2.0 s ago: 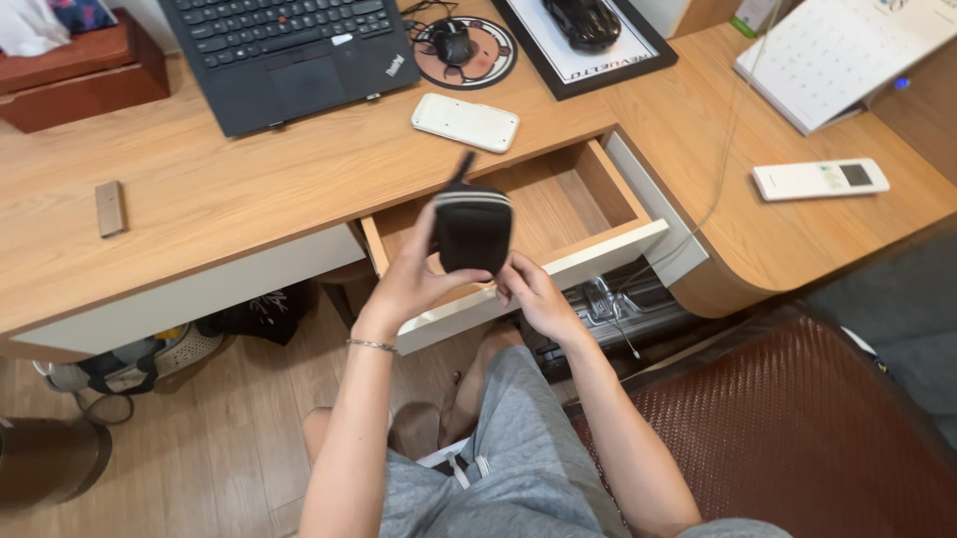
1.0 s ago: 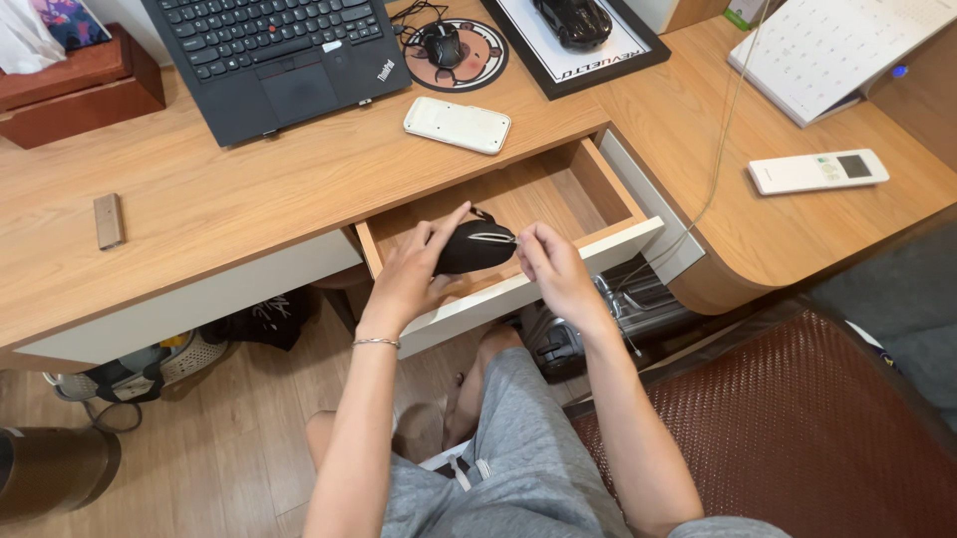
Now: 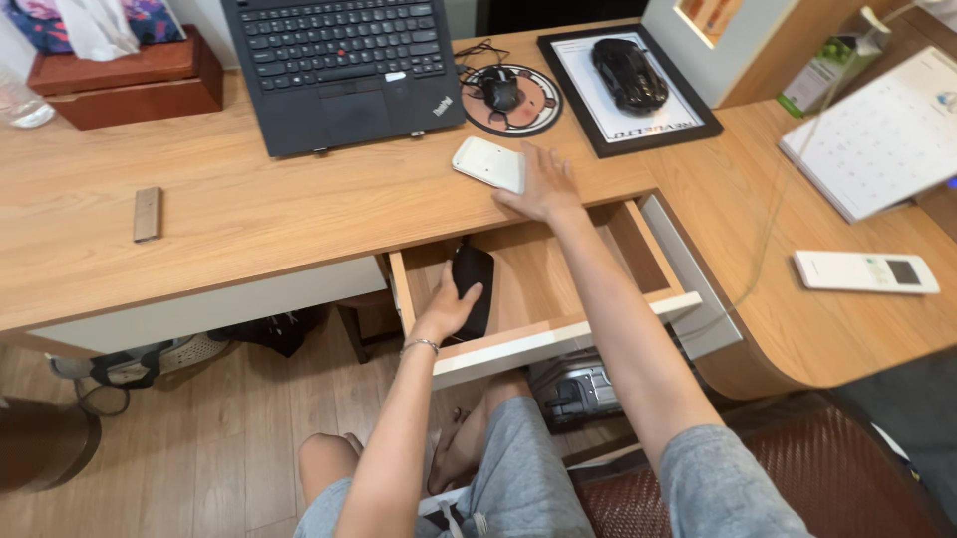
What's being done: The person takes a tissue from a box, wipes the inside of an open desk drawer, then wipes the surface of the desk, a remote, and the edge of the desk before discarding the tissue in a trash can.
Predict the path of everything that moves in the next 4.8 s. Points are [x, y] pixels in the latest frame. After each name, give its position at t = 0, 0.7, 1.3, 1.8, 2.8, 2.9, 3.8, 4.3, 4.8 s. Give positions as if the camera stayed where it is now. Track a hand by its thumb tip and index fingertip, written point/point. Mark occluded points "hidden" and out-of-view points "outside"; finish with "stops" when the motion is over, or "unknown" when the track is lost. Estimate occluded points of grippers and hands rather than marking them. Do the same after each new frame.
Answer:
black zippered pouch: [473, 288] [461, 275] [457, 257] [444, 263] [444, 263] hidden hidden hidden hidden
short white rounded remote: [499, 167] [533, 220] [526, 243] [514, 235] [518, 271] [518, 271] [518, 271] hidden hidden
wooden drawer with white front: [547, 311] [547, 311] [547, 311] [547, 311] [523, 308] [525, 312] [536, 306] [532, 294] [530, 292]
left hand: [481, 286]/[448, 258] [488, 306]/[431, 253] [504, 299]/[484, 263] [516, 316]/[498, 274] [504, 334]/[489, 263] [506, 334]/[487, 259] [514, 322]/[472, 249] [511, 305]/[480, 251] [509, 300]/[480, 250]
right hand: [497, 195]/[527, 137] [537, 253]/[551, 204] [517, 266]/[549, 242] [503, 260]/[541, 222] [529, 334]/[533, 251] [531, 336]/[531, 248] [536, 327]/[529, 233] [534, 308]/[532, 235] [533, 305]/[531, 232]

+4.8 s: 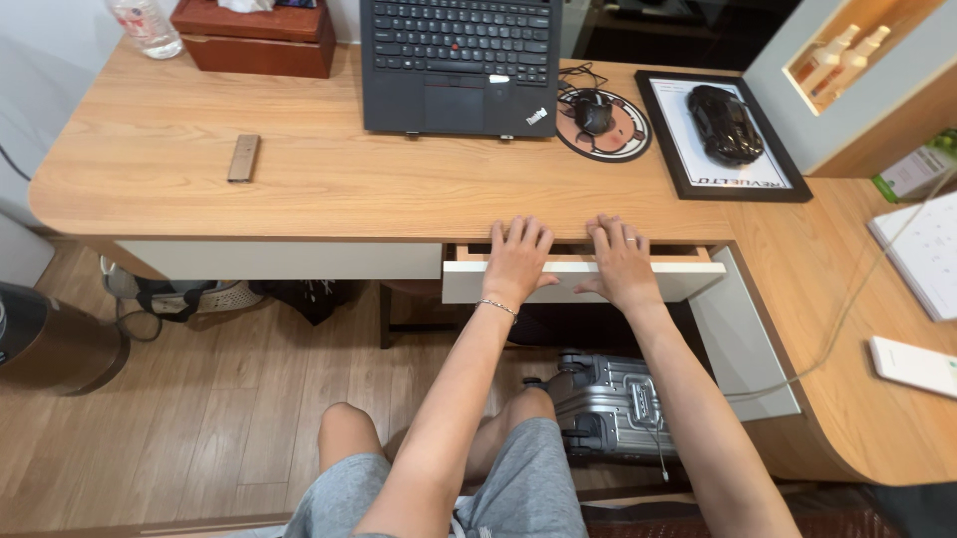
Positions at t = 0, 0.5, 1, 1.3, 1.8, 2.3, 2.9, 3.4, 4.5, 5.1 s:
white tissue: [247, 4] [247, 4] [247, 4] [247, 4] [247, 4] [247, 4] outside outside [209, 265] [291, 291]
left hand: [556, 284]/[541, 229] [548, 263]/[541, 233] [541, 250]/[540, 232] [538, 270]/[543, 232] [326, 163]/[302, 125] [258, 92]/[240, 33] [265, 91]/[263, 50] [264, 87]/[249, 38] [194, 278]/[239, 260] [296, 351]/[311, 305]
right hand: [577, 295]/[593, 224] [574, 270]/[592, 227] [572, 263]/[593, 229] [582, 277]/[596, 234] [452, 177]/[448, 171] outside unknown

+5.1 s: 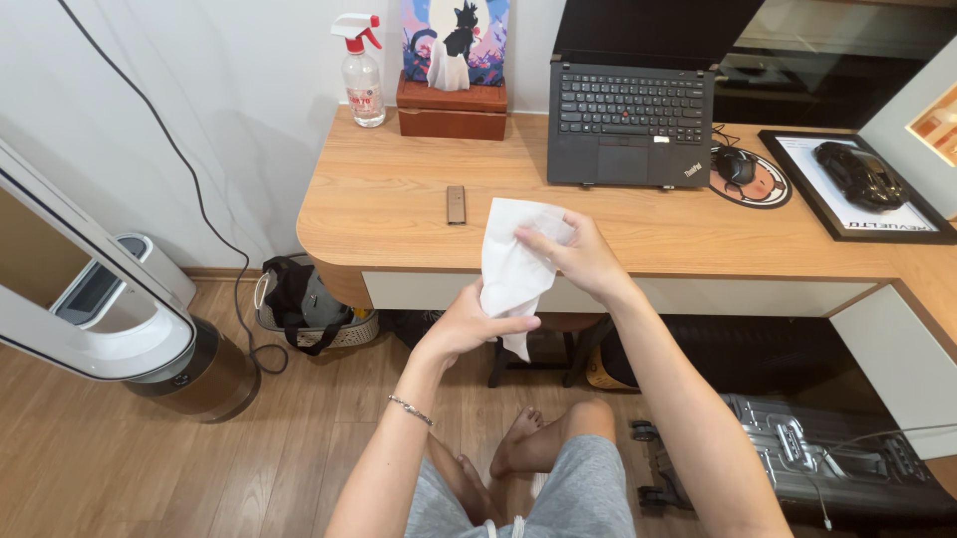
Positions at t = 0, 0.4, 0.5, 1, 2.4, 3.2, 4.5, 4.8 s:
white tissue: [519, 266] [513, 288] [487, 281] [388, 239] [377, 224] [451, 160] [517, 132] [502, 149]
small slim bronze remote: [456, 205] [456, 205] [456, 205] [456, 205] [455, 190] [384, 171] [388, 179] [384, 180]
left hand: [527, 314]/[520, 284] [499, 276]/[510, 279] [478, 264]/[495, 268] [316, 211]/[319, 209] [462, 194]/[439, 196] [394, 172]/[370, 179] [399, 173]/[375, 178] [402, 172]/[369, 178]
right hand: [524, 236]/[519, 227] [523, 277]/[511, 253] [503, 299]/[486, 266] [383, 270]/[388, 230] [369, 252]/[369, 221] [442, 174]/[444, 157] [501, 139]/[517, 122] [486, 161]/[499, 142]

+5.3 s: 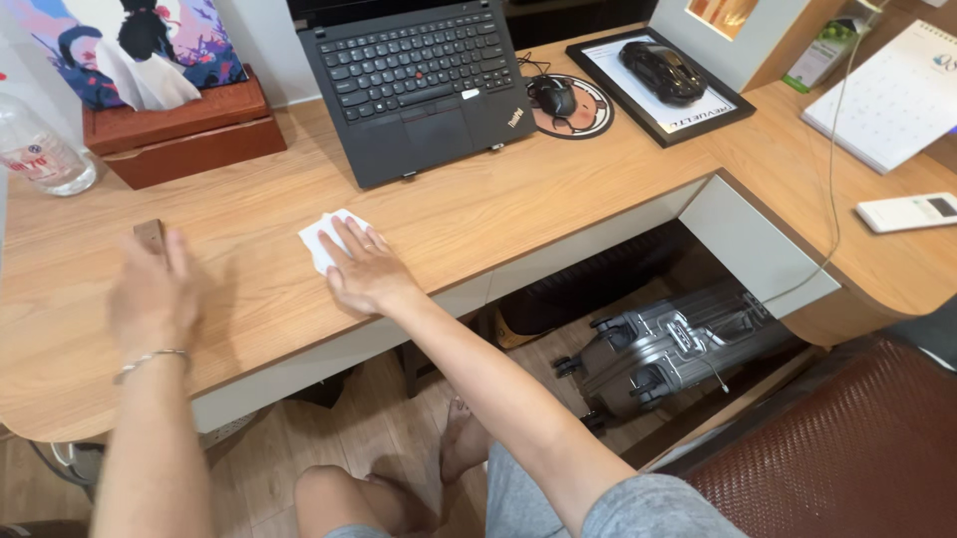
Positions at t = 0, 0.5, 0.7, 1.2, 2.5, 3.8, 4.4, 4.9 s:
white tissue: [333, 241] [469, 187] [498, 177] [429, 208] [614, 154] [717, 115] [797, 92] [761, 101]
left hand: [180, 236]/[157, 258] [313, 252]/[301, 264] [318, 253]/[309, 264] [333, 263]/[323, 279] [520, 194]/[514, 205] [519, 193]/[516, 213] stops
right hand: [329, 266]/[324, 230] [457, 210]/[459, 176] [487, 200]/[489, 167] [423, 236]/[409, 207] [627, 174]/[604, 146] [743, 129]/[727, 110] [781, 105]/[775, 98] [748, 105]/[748, 94]

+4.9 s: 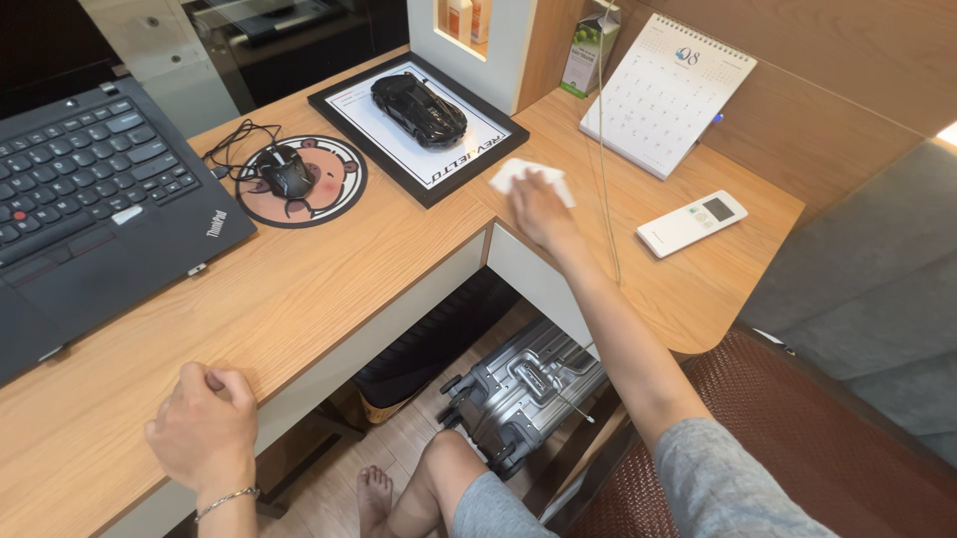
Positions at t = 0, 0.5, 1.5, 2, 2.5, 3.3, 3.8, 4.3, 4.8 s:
white tissue: [531, 182] [552, 171] [557, 111] [552, 162] [554, 264] [657, 323] [693, 332] [706, 231] [686, 180]
long white remote with display: [691, 223] [691, 223] [691, 223] [691, 223] [691, 223] [691, 223] [689, 232] [668, 213] [665, 202]
left hand: [209, 377]/[214, 401] [214, 375]/[218, 399] [215, 391]/[226, 408] [273, 352]/[258, 352] [379, 341]/[358, 298] [572, 287]/[572, 257] [659, 269]/[648, 216] [651, 238]/[638, 193] [648, 222]/[629, 182]
right hand: [516, 190]/[519, 174] [531, 186]/[537, 162] [543, 108]/[549, 110] [527, 171]/[546, 153] [514, 276]/[542, 249] [668, 344]/[645, 316] [686, 366]/[676, 329] [698, 254]/[692, 226] [676, 200]/[674, 176]

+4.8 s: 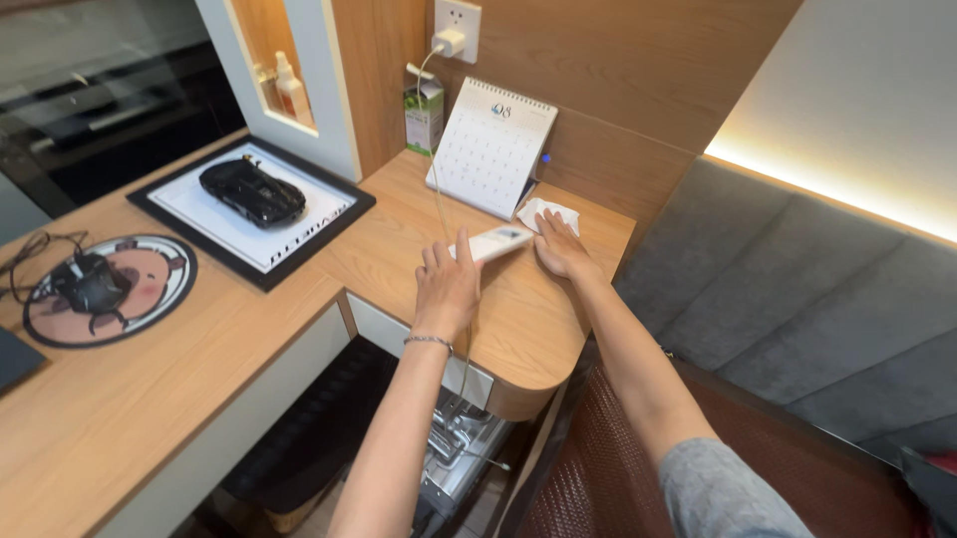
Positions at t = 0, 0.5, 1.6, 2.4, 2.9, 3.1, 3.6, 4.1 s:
white tissue: [549, 218] [525, 342] [452, 268] [507, 377] [355, 370] [300, 326] [126, 460] outside
long white remote with display: [487, 245] [507, 247] [527, 262] [518, 317] [518, 317] [518, 317] hidden hidden
left hand: [480, 265]/[459, 227] [501, 263]/[478, 227] [511, 298]/[503, 259] [512, 290]/[506, 241] [108, 384]/[108, 359] outside outside outside
right hand: [541, 238]/[540, 215] [514, 376]/[509, 338] [472, 305]/[466, 278] [512, 411]/[485, 374] [381, 382]/[369, 365] [328, 336]/[307, 327] [128, 483]/[108, 470] outside

